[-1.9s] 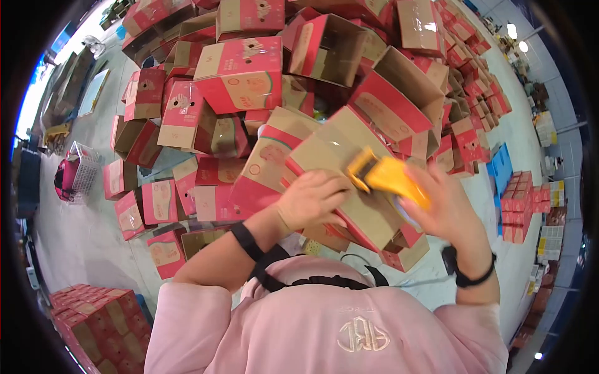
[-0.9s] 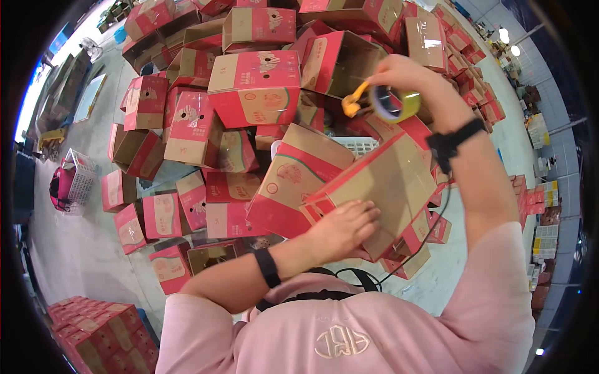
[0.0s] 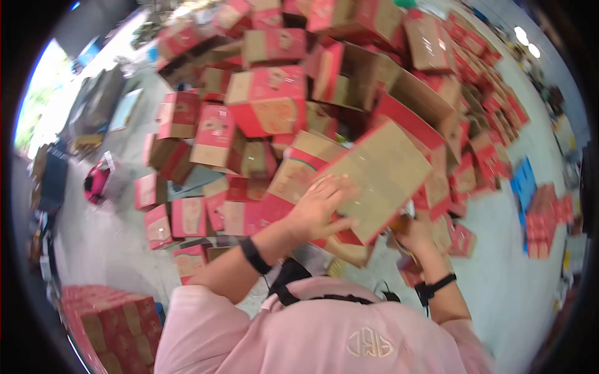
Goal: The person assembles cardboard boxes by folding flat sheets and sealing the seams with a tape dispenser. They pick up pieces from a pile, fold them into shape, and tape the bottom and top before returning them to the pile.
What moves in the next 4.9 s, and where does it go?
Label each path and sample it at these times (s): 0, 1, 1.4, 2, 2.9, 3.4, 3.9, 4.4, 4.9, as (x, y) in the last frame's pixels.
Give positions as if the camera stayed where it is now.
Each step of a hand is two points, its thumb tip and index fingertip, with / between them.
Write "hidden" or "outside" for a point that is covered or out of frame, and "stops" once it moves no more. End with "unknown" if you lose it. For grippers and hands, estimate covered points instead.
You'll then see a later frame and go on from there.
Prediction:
yellow tape dispenser: (401, 226) (396, 217) (406, 230) (410, 213) (401, 119) (461, 109) (408, 158) (394, 175) (315, 93)
red and brown cardboard box: (373, 182) (184, 113) stops
red and brown cardboard box: (299, 173) (328, 187) (357, 182) (386, 193) (364, 188) (364, 181) (349, 184) stops
left hand: (352, 222)/(356, 187) (291, 199)/(283, 182) (295, 181)/(297, 169) (322, 126)/(309, 106) (334, 218)/(343, 211) (370, 220)/(388, 206) (325, 140)/(322, 123) (341, 151)/(339, 120) (350, 221)/(367, 180)
right hand: (396, 233)/(404, 216) (394, 229)/(392, 223) (408, 237)/(405, 231) (409, 243)/(417, 211) (410, 130)/(413, 114) (469, 117)/(470, 107) (423, 160)/(416, 151) (401, 207)/(418, 173) (298, 82)/(312, 78)

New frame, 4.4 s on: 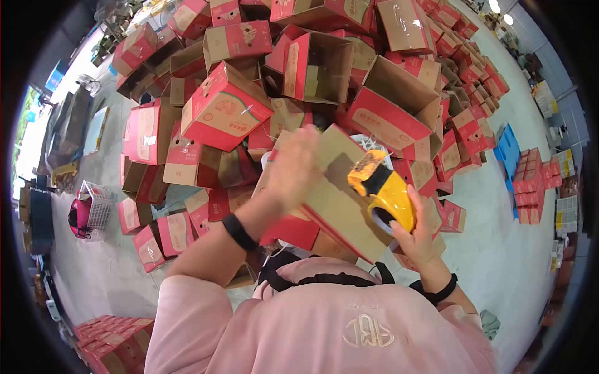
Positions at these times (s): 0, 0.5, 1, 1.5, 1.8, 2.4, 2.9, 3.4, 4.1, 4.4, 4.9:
yellow tape dispenser: (384, 192) (285, 102) (333, 142) (402, 249) (410, 218) (317, 150) (405, 254) (428, 124) (381, 222) (397, 224) (388, 220)
red and brown cardboard box: (337, 194) (344, 194) (357, 204) (356, 194) (348, 182) (344, 210) (375, 194) (360, 43) outside stops
red and brown cardboard box: (290, 229) (290, 229) (290, 229) (290, 229) (290, 229) (290, 229) (290, 229) (290, 229) (319, 194) (330, 177) (345, 205)
left hand: (323, 167)/(317, 134) (341, 242)/(355, 197) (340, 237)/(354, 202) (347, 239)/(358, 211) (308, 193)/(304, 158) (342, 252)/(354, 224) (355, 253)/(369, 225) (425, 113)/(407, 30) (277, 189)/(264, 170) (276, 173)/(281, 160) (289, 139)/(275, 115)
right hand: (393, 225)/(410, 188) (264, 92)/(280, 84) (330, 137)/(334, 116) (397, 254)/(402, 238) (407, 217)/(407, 203) (302, 141)/(308, 131) (409, 256)/(413, 243) (445, 124)/(454, 106) (381, 231)/(380, 225) (397, 233)/(396, 227) (395, 252)/(402, 212)

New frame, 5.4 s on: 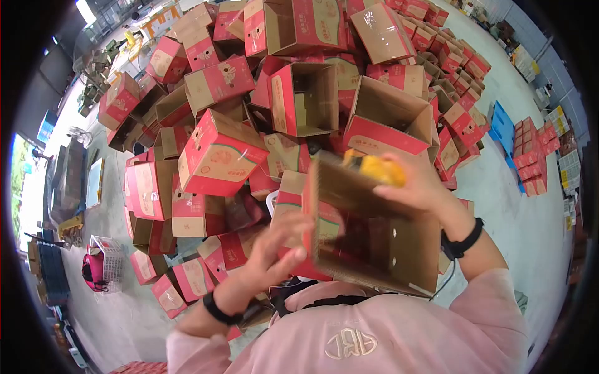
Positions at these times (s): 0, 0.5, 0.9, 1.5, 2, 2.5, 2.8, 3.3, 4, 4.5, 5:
yellow tape dispenser: (374, 168) (419, 165) (389, 187) (407, 199) (381, 230) (270, 214) (313, 221) (421, 264) (325, 159) (395, 230) (385, 249)
red and brown cardboard box: (370, 229) (361, 249) (343, 252) (343, 235) (351, 239) (346, 234) (363, 232) (361, 226) (369, 219) (370, 217) (346, 207)
left hand: (305, 254)/(310, 227) (416, 276)/(434, 248) (368, 274)/(377, 251) (315, 212)/(304, 197) (357, 282)/(358, 245) (356, 285)/(355, 247) (358, 276)/(359, 248) (364, 281)/(365, 260) (359, 292)/(362, 267) (360, 291)/(365, 265) (316, 247)/(306, 229)
right hand: (381, 191)/(385, 158) (432, 168)/(429, 154) (410, 187)/(401, 167) (429, 202)/(420, 184) (401, 242)/(408, 210) (249, 213)/(254, 197) (313, 222)/(310, 196) (419, 273)/(420, 256) (305, 151)/(315, 138) (391, 228)/(394, 209) (386, 253)/(388, 232)

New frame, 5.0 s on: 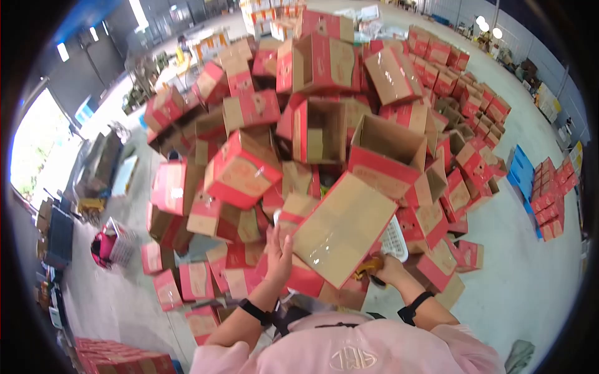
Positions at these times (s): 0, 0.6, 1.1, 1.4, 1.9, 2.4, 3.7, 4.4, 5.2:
yellow tape dispenser: (370, 268) (398, 187) (379, 270) (416, 258) (372, 234) (309, 195) (352, 203) (275, 170) (354, 253)
red and brown cardboard box: (343, 230) (402, 41) stops
red and brown cardboard box: (304, 262) (304, 262) (299, 209) (301, 177) (257, 194) (257, 211) (176, 195) (278, 238) (286, 248)
left hand: (294, 239)/(291, 227) (303, 232)/(296, 221) (279, 240)/(274, 233) (258, 232)/(263, 222) (267, 209)/(260, 189) (301, 240)/(309, 223) (286, 221)/(280, 209) (311, 271)/(317, 243) (311, 278)/(312, 256)
right hand: (370, 272)/(375, 253) (402, 205)/(403, 192) (381, 276)/(381, 274) (402, 271)/(401, 266) (375, 251)/(380, 229) (317, 211)/(319, 182) (365, 204)/(365, 189) (274, 162)/(280, 152) (374, 268)/(371, 241)

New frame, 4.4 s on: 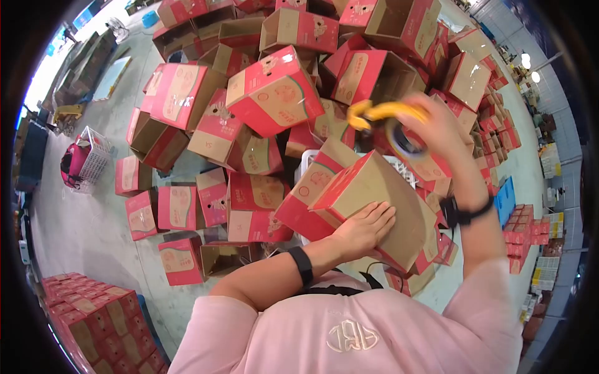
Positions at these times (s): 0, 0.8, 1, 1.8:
yellow tape dispenser: (391, 125) (435, 241) (429, 273) (380, 175)
red and brown cardboard box: (374, 208) (385, 215) (392, 218) (379, 235)
left hand: (377, 244)/(393, 217) (374, 252)/(387, 231) (378, 254)/(390, 233) (374, 276)/(386, 249)
right hand: (400, 117)/(404, 109) (448, 259)/(453, 235) (436, 282)/(438, 266) (369, 160)/(381, 153)

